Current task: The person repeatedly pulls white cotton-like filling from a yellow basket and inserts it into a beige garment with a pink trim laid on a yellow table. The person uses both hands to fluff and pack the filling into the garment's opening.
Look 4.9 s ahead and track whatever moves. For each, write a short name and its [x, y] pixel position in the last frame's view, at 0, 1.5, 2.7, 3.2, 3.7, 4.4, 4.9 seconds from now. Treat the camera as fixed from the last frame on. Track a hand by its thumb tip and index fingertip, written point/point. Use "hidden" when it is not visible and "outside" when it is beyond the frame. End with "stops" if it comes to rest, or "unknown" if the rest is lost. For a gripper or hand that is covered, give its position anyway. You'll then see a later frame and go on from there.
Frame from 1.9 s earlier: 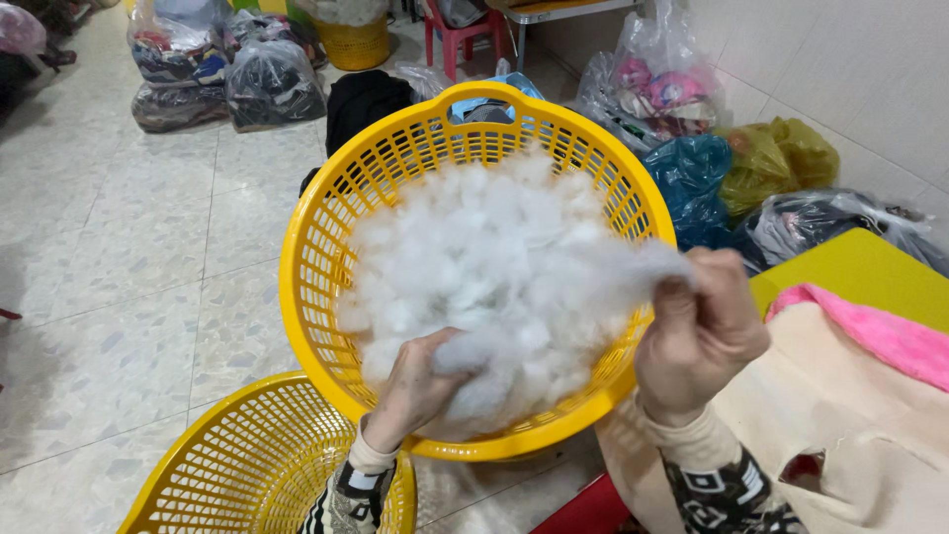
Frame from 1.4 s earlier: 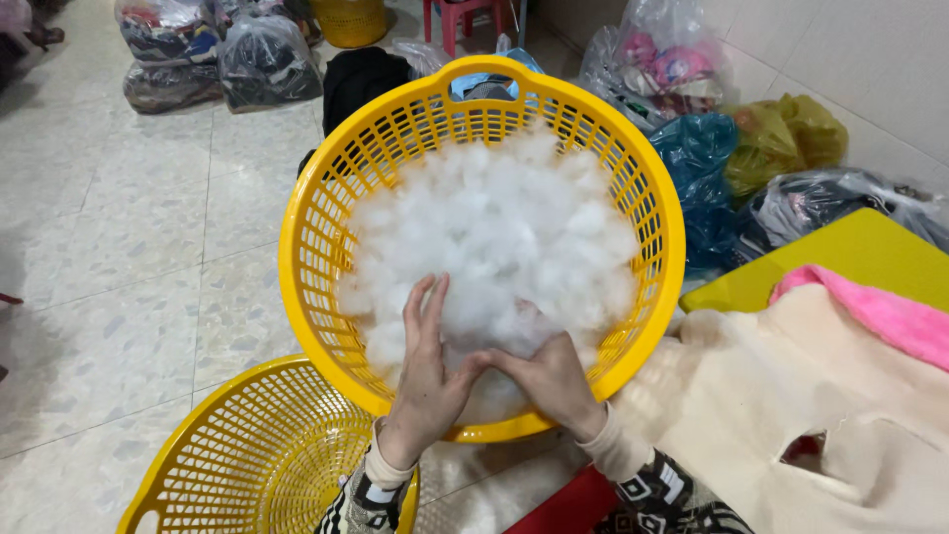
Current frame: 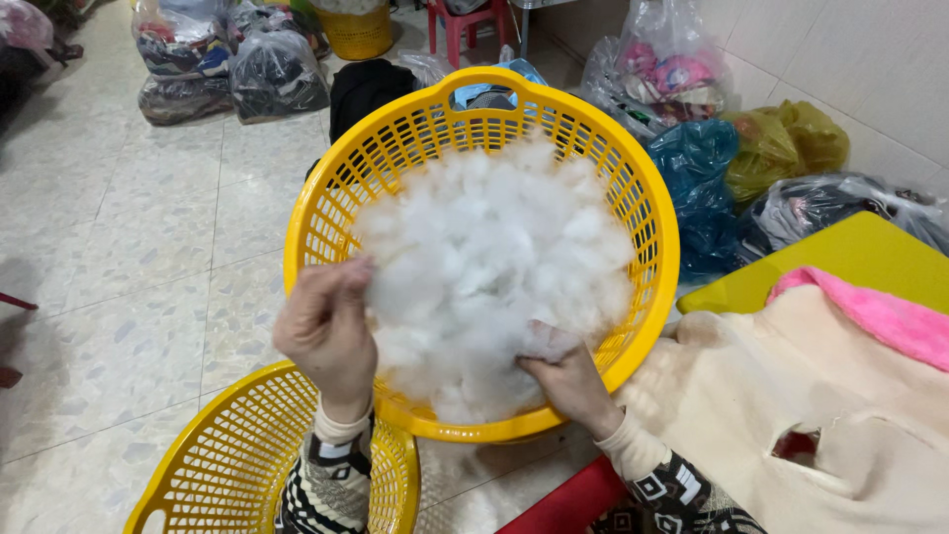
left hand: [361, 270]/[363, 268] [516, 363]/[520, 339] [476, 401]/[483, 342] [464, 269]/[469, 268] [406, 288]/[403, 247] [480, 468]/[509, 461] [503, 378]/[445, 265]
right hand: [521, 363]/[517, 340] [525, 305]/[535, 294] [591, 187]/[589, 190] [521, 272]/[523, 269] [578, 331]/[565, 289] [543, 311]/[541, 308] [527, 331]/[516, 315]

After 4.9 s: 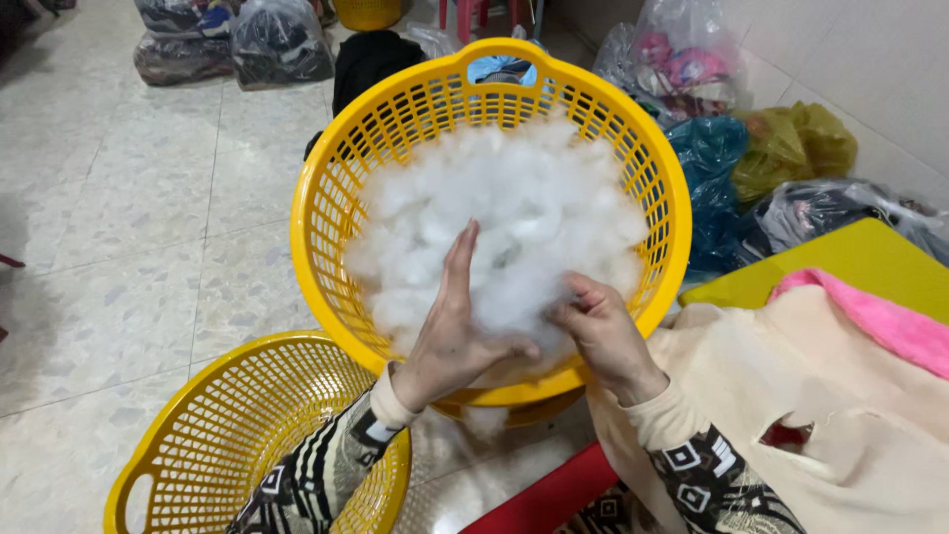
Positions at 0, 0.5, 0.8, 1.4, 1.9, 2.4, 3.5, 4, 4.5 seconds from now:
white fluffy cotton filling: [507, 274] [512, 278] [508, 280] [508, 277] [519, 278] [516, 271] [500, 265] [494, 252] [497, 256]
left hand: [524, 348]/[472, 233] [495, 256]/[496, 247] [380, 169]/[377, 153] [479, 247]/[482, 244] [495, 284]/[508, 245] [506, 311]/[518, 301] [434, 226]/[440, 202] [461, 249]/[458, 228] [400, 210]/[391, 186]
right hand: [546, 306]/[535, 290] [517, 306]/[516, 273] [551, 299]/[552, 272] [526, 323]/[530, 307] [560, 294]/[568, 253] [606, 254]/[609, 246] [535, 312]/[549, 236] [517, 274]/[525, 252] [595, 205]/[605, 187]

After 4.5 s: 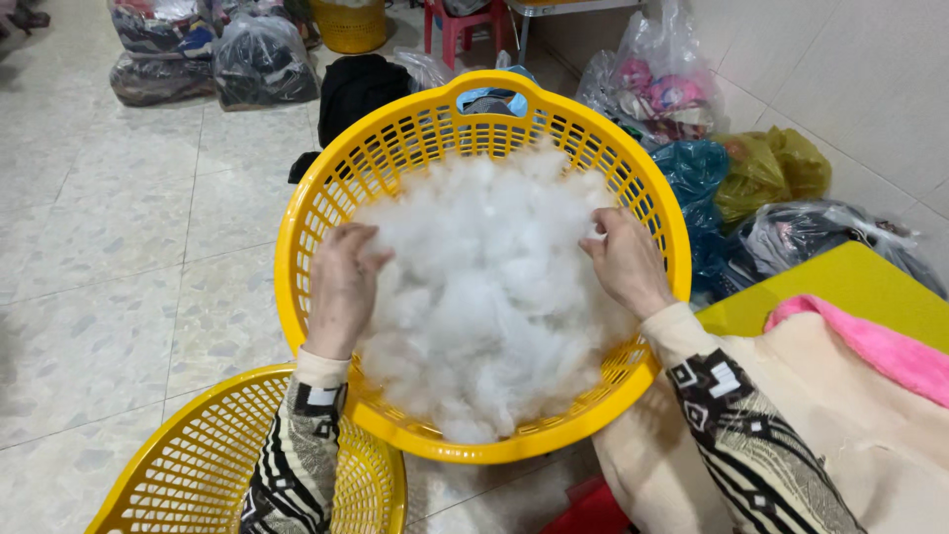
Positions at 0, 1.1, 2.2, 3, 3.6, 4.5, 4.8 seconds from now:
white fluffy cotton filling: [486, 289] [503, 297] [490, 301] [485, 289] [489, 295] [511, 300] [501, 301]
left hand: [386, 246]/[377, 222] [492, 340]/[470, 253] [501, 363]/[493, 308] [404, 201]/[403, 188] [484, 311]/[488, 299] [514, 320]/[519, 298] [455, 280]/[477, 257]
right hand: [582, 235]/[591, 217] [531, 332]/[553, 288] [698, 249]/[706, 258] [586, 257]/[598, 250] [489, 346]/[507, 296] [517, 354]/[548, 306] [539, 351]/[530, 336]

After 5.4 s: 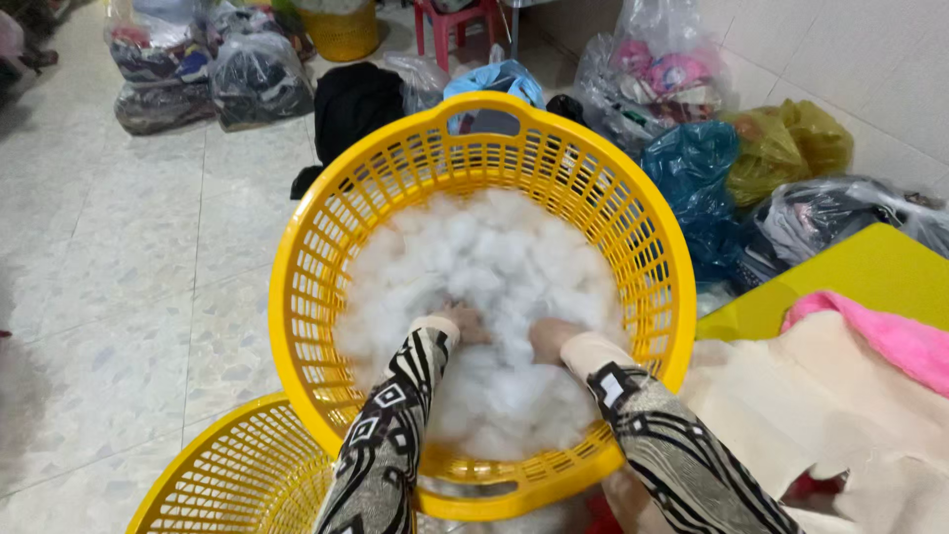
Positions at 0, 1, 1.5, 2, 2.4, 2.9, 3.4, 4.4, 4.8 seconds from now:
white fluffy cotton filling: [489, 323] [501, 357] [494, 355] [491, 349] [486, 365] [488, 351] [494, 363] [500, 365] [504, 374]
left hand: [492, 342]/[483, 318] [528, 391]/[529, 374] [517, 401]/[517, 376] [504, 373]/[509, 362] [411, 344]/[406, 329] [465, 381]/[428, 330] [369, 327]/[375, 319] [406, 306]/[405, 299] [497, 376]/[502, 375]
right hand: [536, 357]/[539, 345] [545, 350]/[550, 346] [576, 278]/[578, 267] [519, 362]/[510, 361] [568, 298]/[608, 234] [526, 392]/[518, 368] [518, 421]/[508, 392] [529, 421]/[527, 400] [541, 410]/[529, 393]

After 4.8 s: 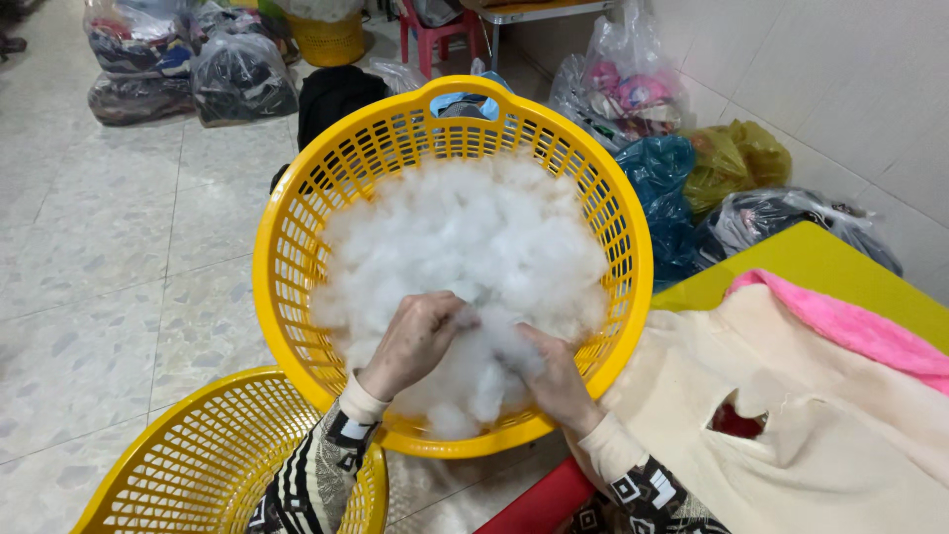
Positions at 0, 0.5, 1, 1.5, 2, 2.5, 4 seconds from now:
white fluffy cotton filling: [474, 314] [472, 310] [477, 314] [471, 312] [449, 299] [457, 304] [466, 320]
left hand: [468, 312]/[473, 313] [398, 271]/[368, 239] [510, 376]/[490, 347] [477, 371]/[474, 342] [451, 346]/[430, 317] [456, 344]/[418, 295] [441, 320]/[445, 316]
right hand: [505, 348]/[496, 335] [516, 329]/[506, 326] [521, 358]/[527, 312] [542, 331]/[534, 325] [529, 290]/[510, 265] [465, 377]/[493, 272] [469, 362]/[468, 348]

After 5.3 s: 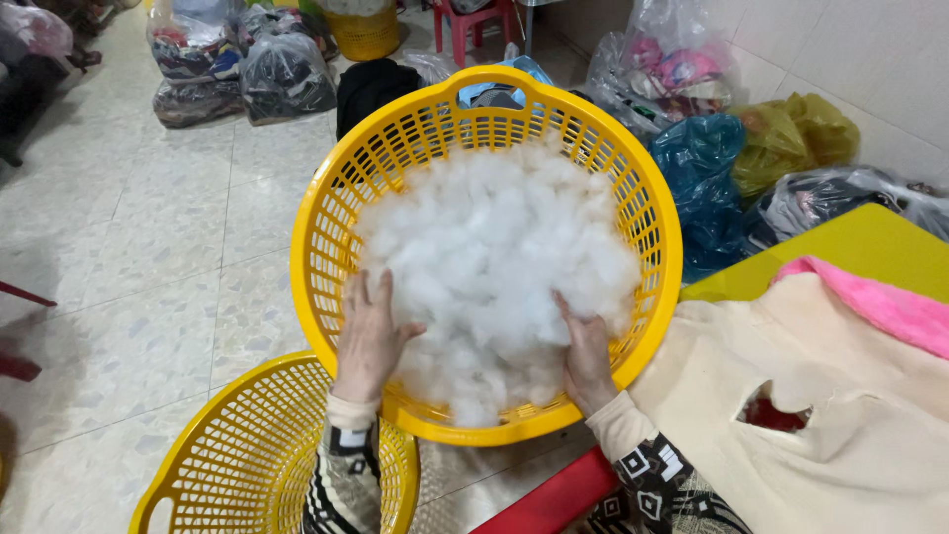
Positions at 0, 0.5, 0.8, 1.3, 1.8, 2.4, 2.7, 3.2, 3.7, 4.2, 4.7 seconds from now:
white fluffy cotton filling: [497, 297] [496, 301] [493, 310] [482, 299] [470, 293] [465, 304] [460, 304] [480, 311] [475, 304] [497, 297] [499, 304]
left hand: [423, 312]/[382, 269] [470, 352]/[484, 315] [492, 365]/[498, 336] [489, 353]/[475, 319] [480, 354]/[472, 315] [481, 356]/[478, 333] [474, 351]/[441, 299] [465, 346]/[454, 324] [373, 327]/[366, 331] [463, 303]/[441, 249] [512, 335]/[506, 310]
right hand: [558, 303]/[548, 288] [516, 351]/[525, 335] [505, 318]/[509, 291] [539, 313]/[528, 256] [547, 291]/[537, 259] [601, 223]/[604, 222] [545, 263]/[548, 223] [490, 358]/[477, 308] [508, 365]/[498, 349] [546, 318]/[543, 297] [618, 283]/[614, 261]

